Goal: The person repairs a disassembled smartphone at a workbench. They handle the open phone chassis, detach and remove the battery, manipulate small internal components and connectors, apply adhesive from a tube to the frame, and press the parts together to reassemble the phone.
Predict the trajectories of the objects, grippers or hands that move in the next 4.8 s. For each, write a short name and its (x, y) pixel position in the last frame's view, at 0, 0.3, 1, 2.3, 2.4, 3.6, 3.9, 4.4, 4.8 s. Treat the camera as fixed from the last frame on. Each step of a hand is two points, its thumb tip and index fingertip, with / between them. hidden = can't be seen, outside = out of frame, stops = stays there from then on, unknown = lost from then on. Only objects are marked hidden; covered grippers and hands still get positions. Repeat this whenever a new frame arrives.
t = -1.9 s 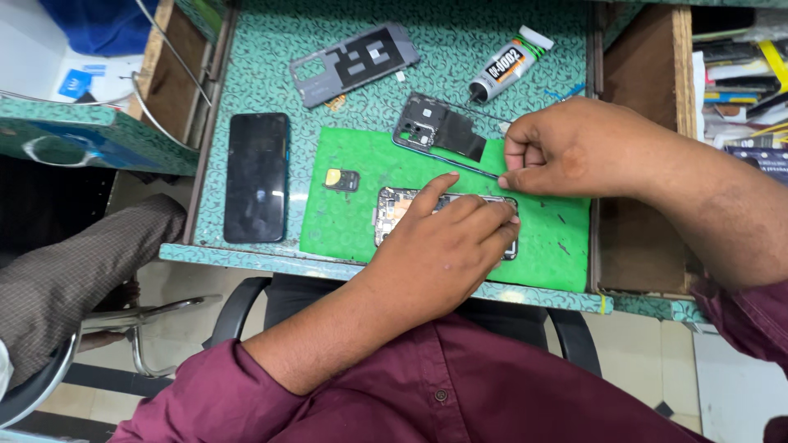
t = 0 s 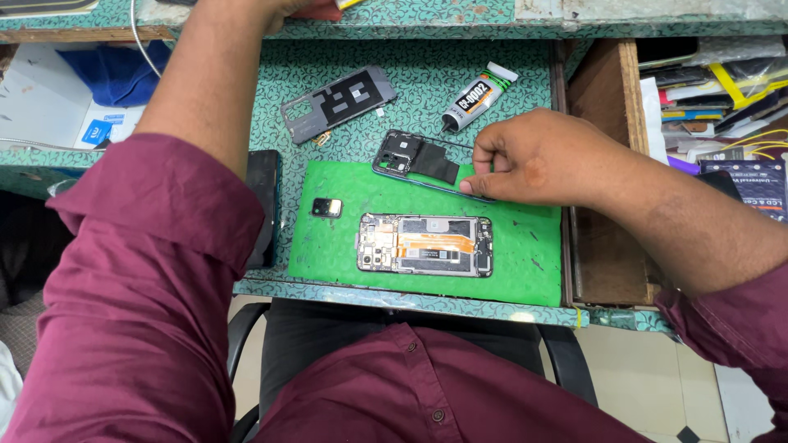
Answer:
white battery with yellow edges: hidden (373, 47) (428, 181) (435, 238) stops
blue-edged phone midframe: (431, 162) (372, 168) stops
right hand: (461, 194)/(493, 182) (463, 170)/(483, 161) (422, 179)/(421, 170) (415, 224)/(402, 209) (414, 224)/(401, 208) (405, 243)/(399, 213) (406, 250)/(406, 218) (408, 266)/(414, 226) (413, 265)/(410, 222)

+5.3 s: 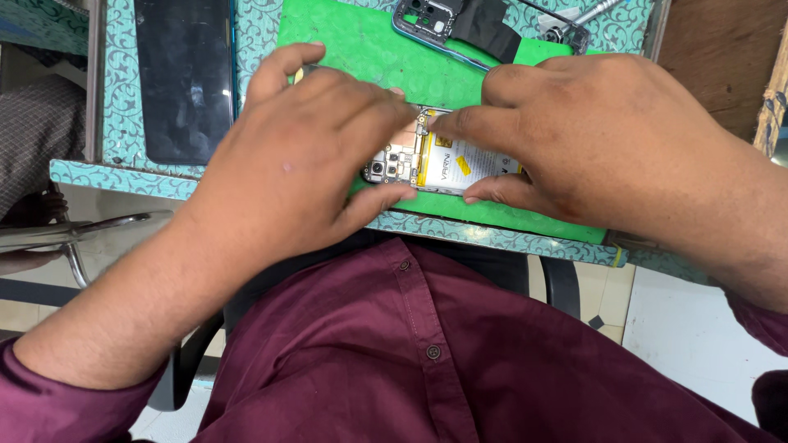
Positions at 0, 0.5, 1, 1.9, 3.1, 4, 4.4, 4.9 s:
left hand: (400, 186)/(406, 119) (414, 122)/(400, 121) (419, 119)/(401, 124) (423, 134)/(425, 98) (419, 152)/(425, 112) (399, 158)/(414, 150) (390, 167)/(401, 169) (397, 173)/(412, 161)
right hand: (486, 198)/(448, 124) (481, 198)/(456, 118) (480, 202)/(456, 116) (484, 213)/(448, 131) (482, 216)/(486, 145) (480, 213)/(485, 140) (481, 214)/(487, 139) (489, 210)/(496, 146)

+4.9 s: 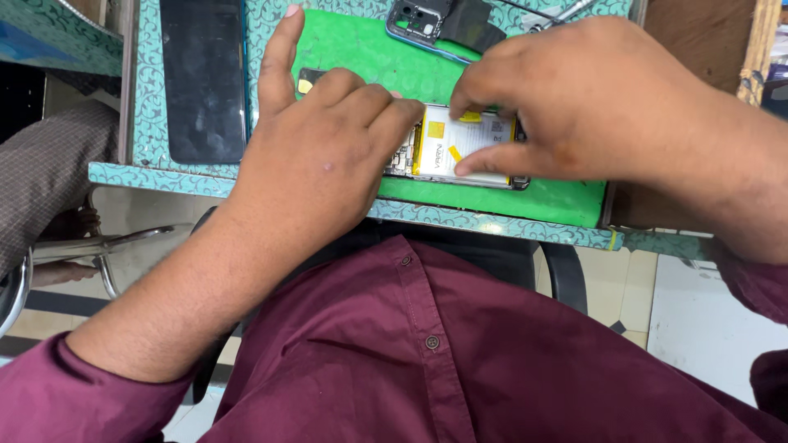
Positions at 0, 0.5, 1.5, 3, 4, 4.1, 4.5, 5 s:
blue-edged phone midframe: (468, 27) (468, 27) (467, 29) (460, 16) outside outside outside outside
left hand: (377, 132)/(392, 122) (381, 146)/(410, 115) outside (366, 305)/(389, 296) outside outside outside outside
right hand: (468, 169)/(473, 106) (523, 12)/(529, 3) (517, 31)/(526, 23) (512, 80)/(511, 60) (553, 6)/outside outside outside outside

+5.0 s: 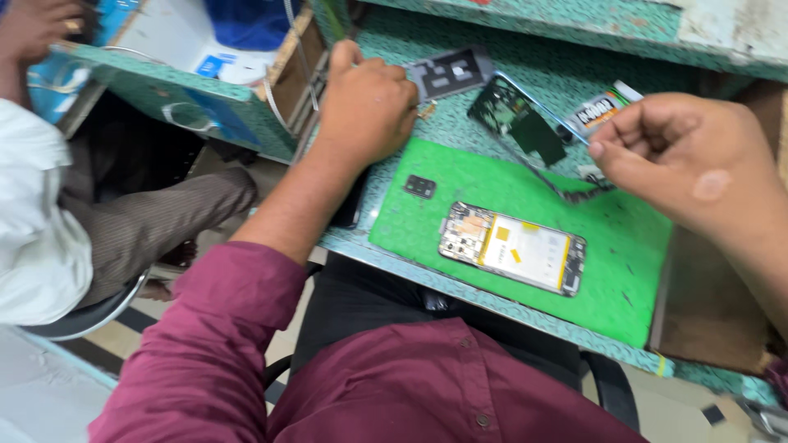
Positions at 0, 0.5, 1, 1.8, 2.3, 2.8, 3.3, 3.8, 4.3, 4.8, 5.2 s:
blue-edged phone midframe: (539, 138) (526, 158) (511, 201) (542, 224) (542, 224) (542, 224) (517, 194) (502, 167) (486, 176) (490, 182) (488, 195)
small orange flex cable with button: (427, 111) (441, 100) (502, 116) (533, 184) (537, 189) (561, 170) (549, 155) (540, 150) (511, 164) (509, 174) (504, 180)
left hand: (415, 108)/(403, 105) (428, 107)/(427, 103) (469, 145)/(483, 141) (528, 192)/(525, 190) (515, 194)/(513, 190) (483, 146)/(494, 135) (492, 163)/(497, 154) (498, 133)/(505, 136) (494, 130)/(505, 139) (490, 142)/(502, 143) (488, 152)/(504, 148)
right hand: (595, 151)/(598, 147) (583, 141)/(577, 140) (560, 182)/(553, 178) (560, 205)/(558, 190) (571, 190)/(572, 180) (581, 172)/(588, 164) (579, 159)/(588, 151) (554, 151)/(558, 143) (521, 162)/(524, 155) (509, 168)/(510, 156) (509, 183)/(513, 173)

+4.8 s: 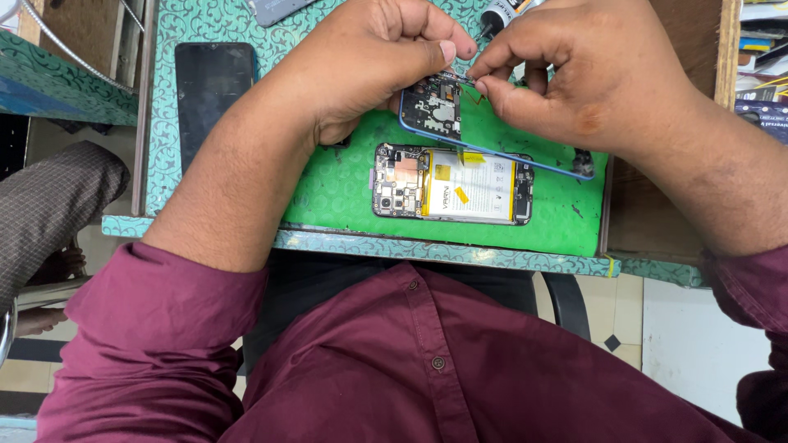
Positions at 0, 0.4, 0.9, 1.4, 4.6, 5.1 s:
blue-edged phone midframe: (492, 127) (489, 145) (489, 161) (485, 169) (424, 132) (424, 121)
CP-0002 adhesive tube: (504, 9) (504, 9) (504, 9) (504, 9) (533, 22) (546, 33)
small orange flex cable with button: (475, 94) (468, 103) (469, 120) (470, 124) (416, 95) (416, 87)
left hand: (452, 54)/(466, 53) (453, 71)/(470, 59) (451, 86)/(476, 68) (455, 105)/(461, 100) (395, 86)/(425, 77) (397, 81)/(428, 69)
right hand: (485, 89)/(485, 72) (486, 110)/(490, 94) (487, 121)/(487, 102) (486, 116)/(501, 99) (510, 61)/(547, 27) unknown

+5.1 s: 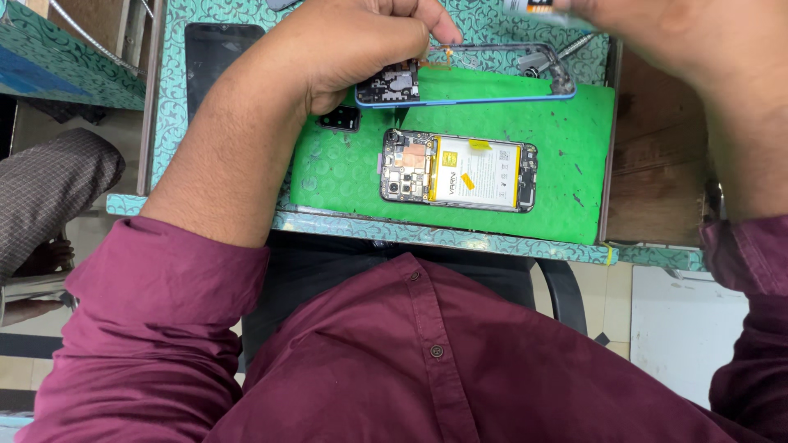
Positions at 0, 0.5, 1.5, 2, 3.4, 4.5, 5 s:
blue-edged phone midframe: (465, 75) (382, 18) (479, 76) (468, 93) (471, 93) (478, 89) (480, 90)
CP-0002 adhesive tube: (555, 24) (571, 36) (604, 11) (569, 40) (563, 41) (573, 28) (562, 31)
small orange flex cable with button: (440, 60) (408, 6) (460, 54) (449, 65) stops
left hand: (422, 53)/(452, 42) outside (441, 57)/(469, 43) (436, 59)/(467, 52) (439, 59)/(467, 51) (446, 53)/(468, 51) (449, 46)/(468, 55)

